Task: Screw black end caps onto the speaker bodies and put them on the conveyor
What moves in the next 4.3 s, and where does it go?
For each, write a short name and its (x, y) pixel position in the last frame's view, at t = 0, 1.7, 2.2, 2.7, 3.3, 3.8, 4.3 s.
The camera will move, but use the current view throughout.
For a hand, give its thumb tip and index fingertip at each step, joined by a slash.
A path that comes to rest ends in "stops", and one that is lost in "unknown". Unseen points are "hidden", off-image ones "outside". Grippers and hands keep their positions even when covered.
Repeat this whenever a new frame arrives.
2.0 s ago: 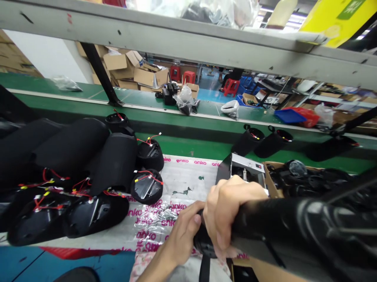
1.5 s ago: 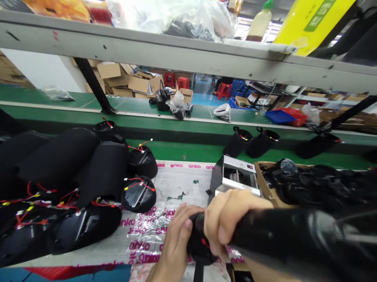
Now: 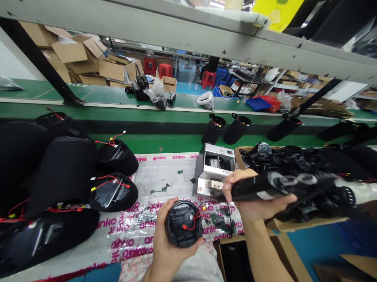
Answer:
black electric screwdriver: (268, 186) hidden (249, 248) (237, 267) (288, 200) (302, 199) (243, 270)
left hand: (197, 232)/(171, 203) (198, 233)/(173, 202) (198, 232)/(173, 202) (192, 230)/(173, 203) (178, 251)/(179, 215) (186, 246)/(177, 234) (183, 245)/(179, 235)

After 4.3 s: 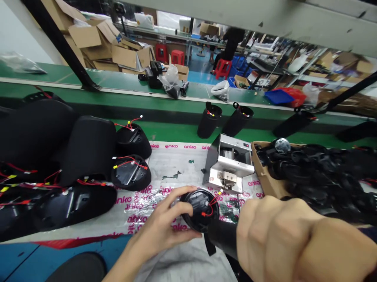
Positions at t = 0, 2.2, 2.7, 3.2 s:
black electric screwdriver: (277, 255) hidden hidden (340, 214)
black cylindrical speaker body: (200, 210) (170, 112) (168, 115) (168, 115)
black cylindrical speaker body: (209, 120) (209, 120) (205, 113) (199, 185)
left hand: (196, 227)/(193, 218) (177, 120)/(159, 106) (201, 118)/(193, 112) (194, 197)/(186, 170)

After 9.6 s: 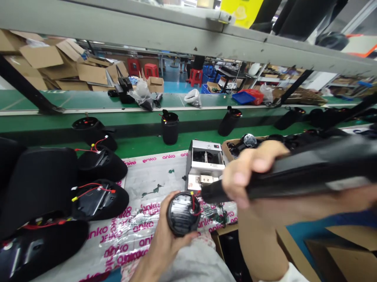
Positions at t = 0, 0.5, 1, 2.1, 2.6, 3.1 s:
black electric screwdriver: (295, 174) (242, 179) (243, 210) (199, 215) (233, 189) (255, 171)
black cylindrical speaker body: (183, 215) (177, 211) (177, 209) (179, 209) (179, 210) (175, 212)
left hand: (193, 227)/(173, 194) (187, 226)/(164, 192) (189, 227)/(164, 193) (186, 222)/(166, 193) (193, 225)/(165, 193) (162, 229)/(167, 221)

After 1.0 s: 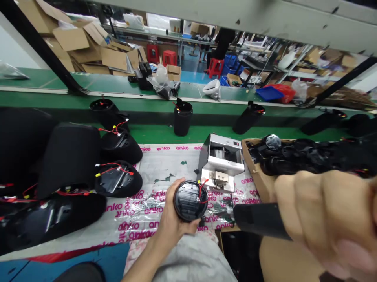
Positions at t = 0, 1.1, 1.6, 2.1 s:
black electric screwdriver: (306, 226) (240, 220) (277, 195) (303, 177)
left hand: (201, 221)/(178, 183) (198, 215)/(180, 184) (205, 219)/(180, 183) (174, 217)/(180, 211)

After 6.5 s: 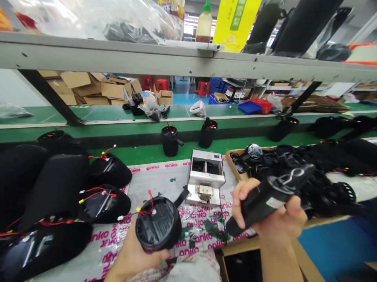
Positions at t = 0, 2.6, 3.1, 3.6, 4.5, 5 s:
black electric screwdriver: (264, 201) (192, 224) (190, 209) (246, 189) (214, 198) (189, 205)
black cylindrical speaker body: (158, 224) (170, 234) (174, 234) (167, 225) (175, 219) (177, 220)
left hand: (166, 250)/(157, 210) (171, 215)/(188, 211) (174, 219)/(188, 208) (170, 206)/(184, 212) (162, 213)/(172, 196) (166, 218)/(169, 205)
right hand: (305, 203)/(241, 198) (152, 226)/(170, 224) (168, 204)/(165, 227) (320, 207)/(229, 185) unknown

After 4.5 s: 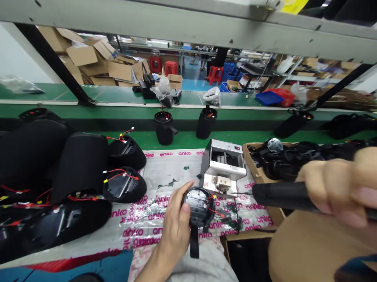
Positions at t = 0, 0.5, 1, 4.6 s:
black electric screwdriver: (301, 198) (282, 205) (297, 206) (235, 196)
black cylindrical speaker body: (198, 207) (200, 208) (208, 213) (190, 205)
left hand: (185, 200)/(192, 184) (189, 205)/(191, 192) (195, 201)/(200, 196) (201, 224)/(181, 188)

